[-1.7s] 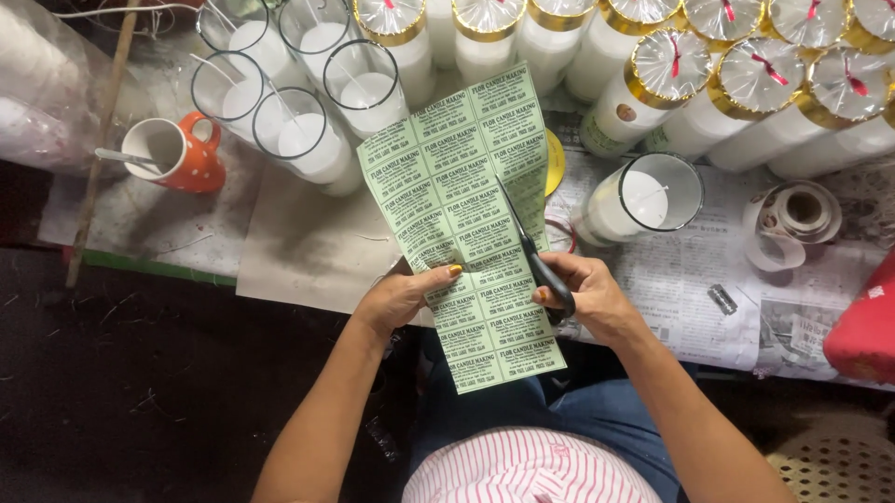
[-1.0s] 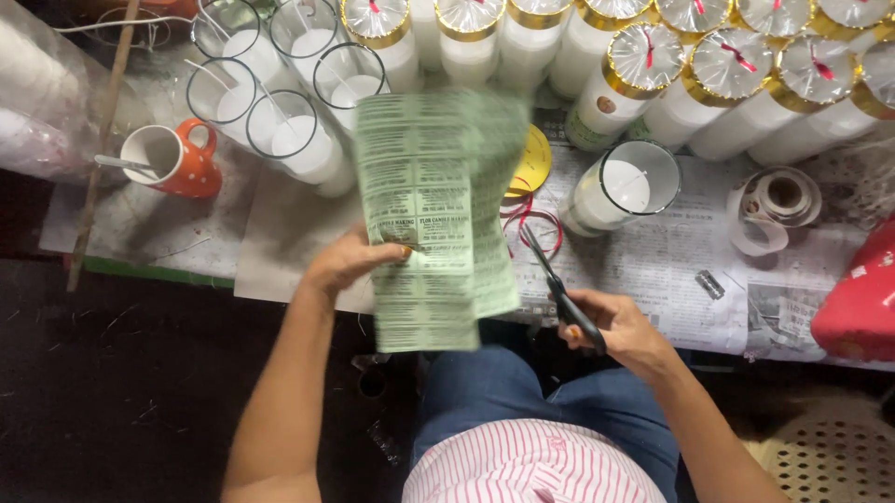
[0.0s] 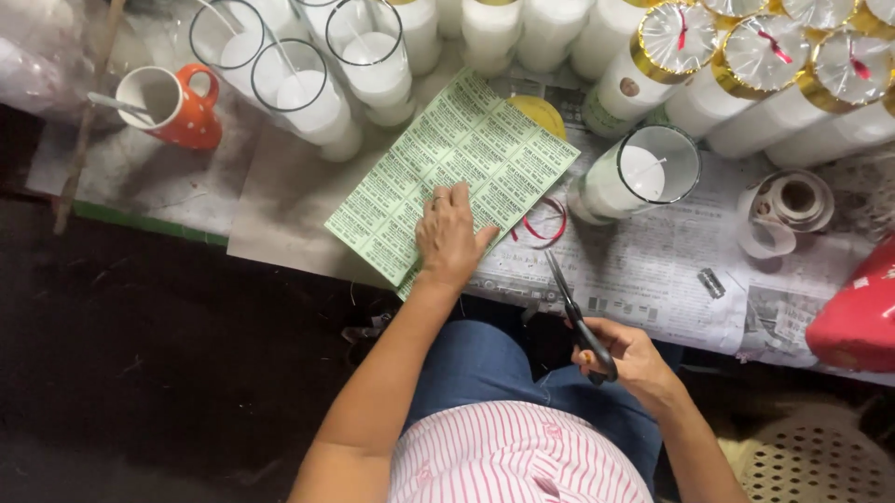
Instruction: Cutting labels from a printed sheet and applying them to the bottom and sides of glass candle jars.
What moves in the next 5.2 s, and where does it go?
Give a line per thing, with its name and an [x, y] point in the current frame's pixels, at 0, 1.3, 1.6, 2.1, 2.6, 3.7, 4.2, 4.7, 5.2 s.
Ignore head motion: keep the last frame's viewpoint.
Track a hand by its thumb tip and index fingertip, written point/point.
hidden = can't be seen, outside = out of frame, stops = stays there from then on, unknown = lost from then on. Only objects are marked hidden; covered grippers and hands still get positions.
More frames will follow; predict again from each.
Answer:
black-handled scissors: [578, 319] [559, 266] [554, 261] [550, 260] [543, 252] [567, 277] [706, 370] [717, 344] [724, 339]
narrow strip of green labels: hidden hidden hidden hidden hidden hidden [609, 287] [661, 278] [662, 279]
left hand: [494, 230]/[464, 196] [455, 218]/[461, 226] [456, 220]/[462, 229] [457, 221]/[461, 230] [458, 221]/[461, 230] [469, 228]/[474, 231] [623, 262]/[623, 247] [688, 252]/[686, 238] [685, 251]/[685, 237]
right hand: [575, 356]/[570, 327] [574, 291]/[559, 285] [568, 285]/[556, 278] [563, 285]/[552, 275] [553, 278]/[542, 262] [580, 312]/[567, 292] [709, 408]/[690, 380] [720, 385]/[700, 359] [727, 377]/[706, 351]

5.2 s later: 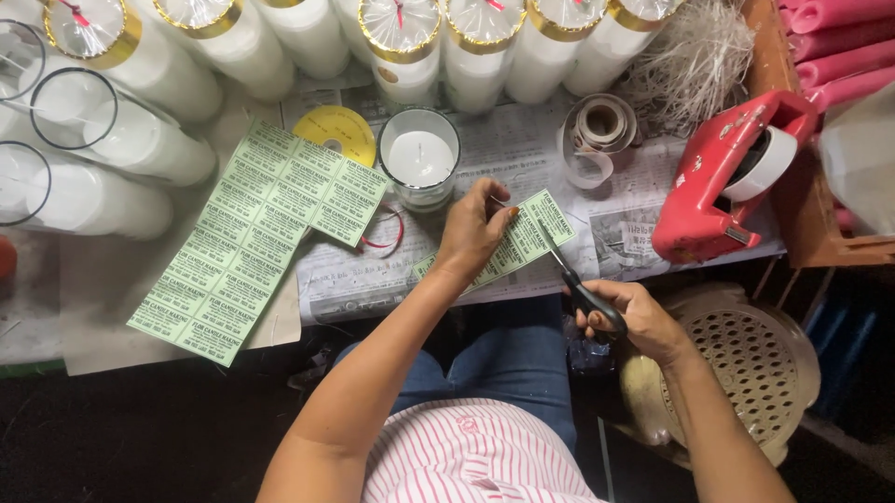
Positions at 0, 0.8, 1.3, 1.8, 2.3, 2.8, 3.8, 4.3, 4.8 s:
black-handled scissors: [575, 281] [584, 283] [598, 275] [605, 264] [626, 277] [612, 283] [622, 270] [628, 262] [632, 261]
narrow strip of green labels: [503, 245] [510, 254] [530, 247] [539, 240] [537, 227] [547, 232] [562, 232] [569, 237] [560, 223]
left hand: [514, 211]/[509, 199] [525, 232]/[517, 235] [548, 226]/[535, 229] [554, 220]/[539, 224] [527, 215]/[519, 217] [543, 217]/[535, 217] [558, 220]/[550, 222] [567, 225]/[558, 226] [538, 218]/[529, 215]
right hand: [582, 318]/[569, 297] [587, 324]/[578, 297] [598, 312]/[591, 286] [601, 294]/[596, 271] [623, 307]/[614, 290] [617, 316]/[605, 297] [617, 305]/[612, 281] [621, 295]/[614, 274] [627, 289]/[619, 272]

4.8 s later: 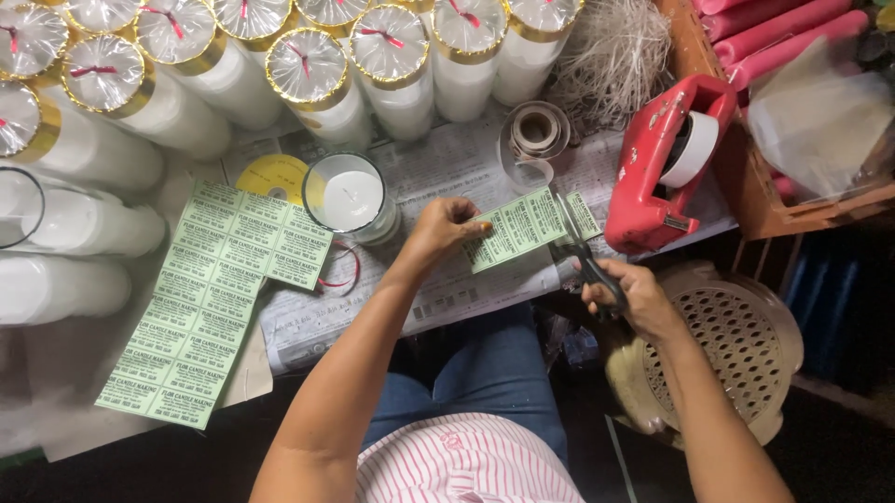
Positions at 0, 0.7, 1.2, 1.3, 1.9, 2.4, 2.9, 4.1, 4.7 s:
black-handled scissors: [587, 258] [573, 278] [581, 272] [581, 269] [586, 260] [591, 288] [577, 282] [588, 260] [573, 289]
narrow strip of green labels: [515, 231] [522, 233] [530, 237] [530, 236] [535, 233] [521, 213] [531, 222] [546, 228] [535, 222]
left hand: [492, 230]/[484, 227] [503, 232]/[495, 229] [511, 237]/[504, 232] [514, 237]/[507, 232] [518, 230]/[511, 224] [498, 220]/[493, 210] [512, 228]/[505, 216] [537, 228]/[530, 213] [523, 222]/[512, 201]
right hand: [585, 287]/[579, 270] [580, 313]/[571, 293] [580, 305]/[572, 280] [581, 303]/[573, 278] [581, 288]/[576, 270] [592, 316]/[583, 300] [583, 315]/[574, 296] [583, 289]/[579, 267] [579, 328]/[570, 305]

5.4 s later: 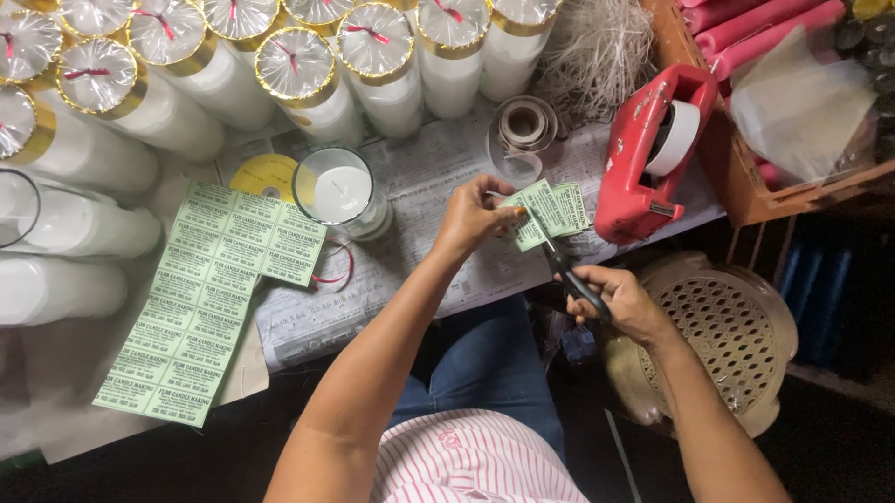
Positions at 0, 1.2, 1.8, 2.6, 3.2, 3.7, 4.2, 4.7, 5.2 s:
large green printed label sheet: [207, 291] [207, 291] [187, 292] [96, 156] outside [91, 22] stops
black-handled scissors: [562, 268] [587, 278] [436, 244] [410, 237] [408, 229] [383, 212] [406, 237] stops
open glass jar with white candle: [343, 194] [343, 194] [343, 194] [343, 194] [343, 194] [343, 194] [342, 196] [363, 244] [363, 243]
left hand: [524, 215]/[511, 194] [543, 200]/[544, 190] [213, 287]/[196, 271] outside/[7, 159] [29, 15]/outside [151, 173]/[72, 134] [383, 232]/[313, 191] [402, 273]/[334, 236] [382, 285]/[330, 232]
right hand: [565, 309]/[560, 281] [575, 320]/[580, 289] [464, 265]/[473, 244] [445, 260]/[460, 246] [445, 260]/[451, 238] [420, 256]/[418, 228] [561, 241]/[567, 236] [554, 226]/[572, 216] [574, 225]/[581, 213]

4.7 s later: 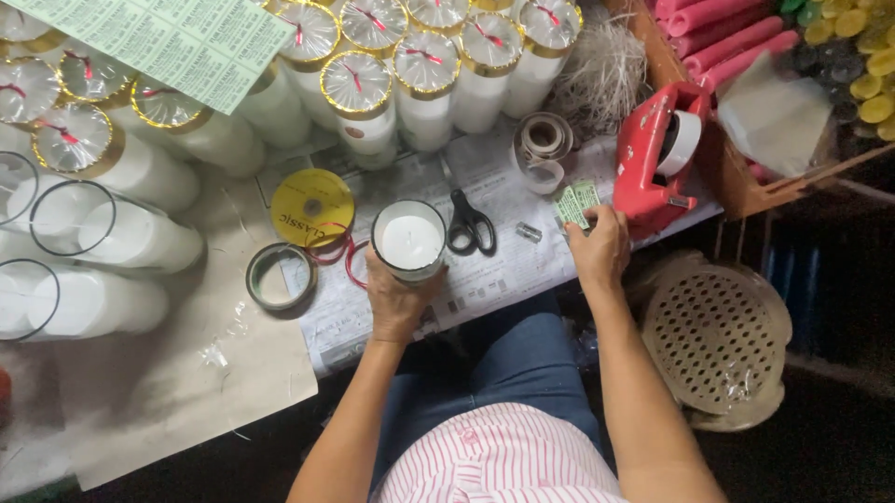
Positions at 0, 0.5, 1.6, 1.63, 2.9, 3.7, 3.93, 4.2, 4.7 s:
single small green label: [576, 204] [584, 205] [497, 279] [485, 279] [430, 285] [430, 286] [435, 287] [440, 286] [442, 290]
open glass jar with white candle: [410, 242] [410, 240] [432, 250] [435, 249] [420, 251] [419, 254] [426, 255] stops
left hand: [444, 269]/[381, 236] [427, 281]/[376, 233] [437, 278]/[434, 238] [438, 277]/[439, 236] [434, 290]/[416, 250] [434, 292]/[413, 250] [441, 291]/[419, 249] [451, 285]/[415, 246] [453, 293]/[424, 250]
right hand: [572, 225]/[588, 215] [593, 221]/[598, 211] [522, 273]/[519, 266] [514, 274]/[512, 267] [708, 216]/[706, 214] [687, 209]/[690, 208] [676, 222]/[678, 223] [603, 245]/[601, 250] [468, 275]/[477, 280]

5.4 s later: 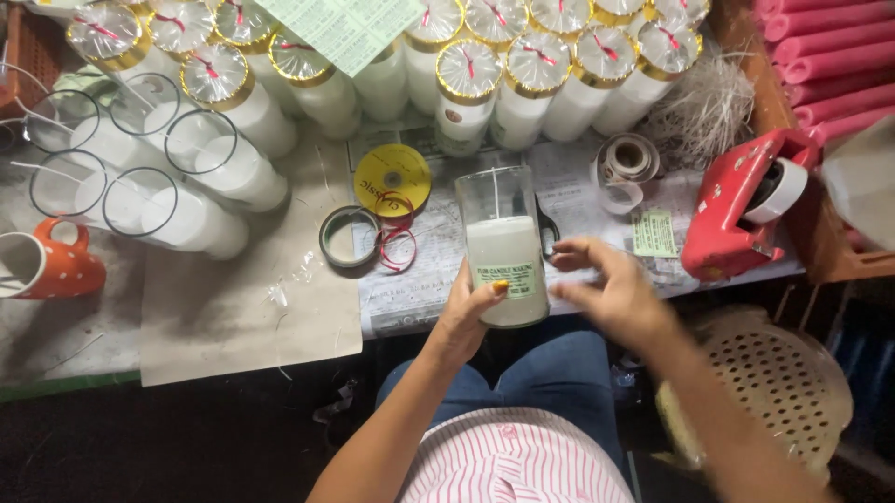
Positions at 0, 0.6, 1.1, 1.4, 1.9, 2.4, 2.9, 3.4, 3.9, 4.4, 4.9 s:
single small green label: [505, 281] [527, 268] [539, 274] [531, 266] [547, 256] [549, 264] [539, 262] [545, 260] [544, 267] [532, 266] [531, 262]
open glass jar with white candle: [502, 247] [503, 243] [515, 250] [508, 243] [509, 236] [497, 249] [487, 252] [481, 247] [474, 255] stops
left hand: [505, 280]/[501, 247] [513, 276]/[502, 240] [525, 291]/[515, 243] [521, 283]/[507, 235] [543, 278]/[505, 228] [534, 298]/[473, 229] [521, 298]/[478, 227] [519, 285]/[478, 219] [508, 289]/[444, 217] [512, 294]/[444, 222] [522, 299]/[452, 226]
right hand: [542, 296]/[554, 251] [659, 266]/[670, 229] [763, 238]/[766, 236] [760, 261]/[762, 264] [604, 295]/[599, 300] [549, 284]/[548, 298] [543, 287]/[545, 304] [561, 321]/[558, 333] [568, 285]/[567, 300] [536, 280]/[540, 295] [533, 277]/[535, 290]

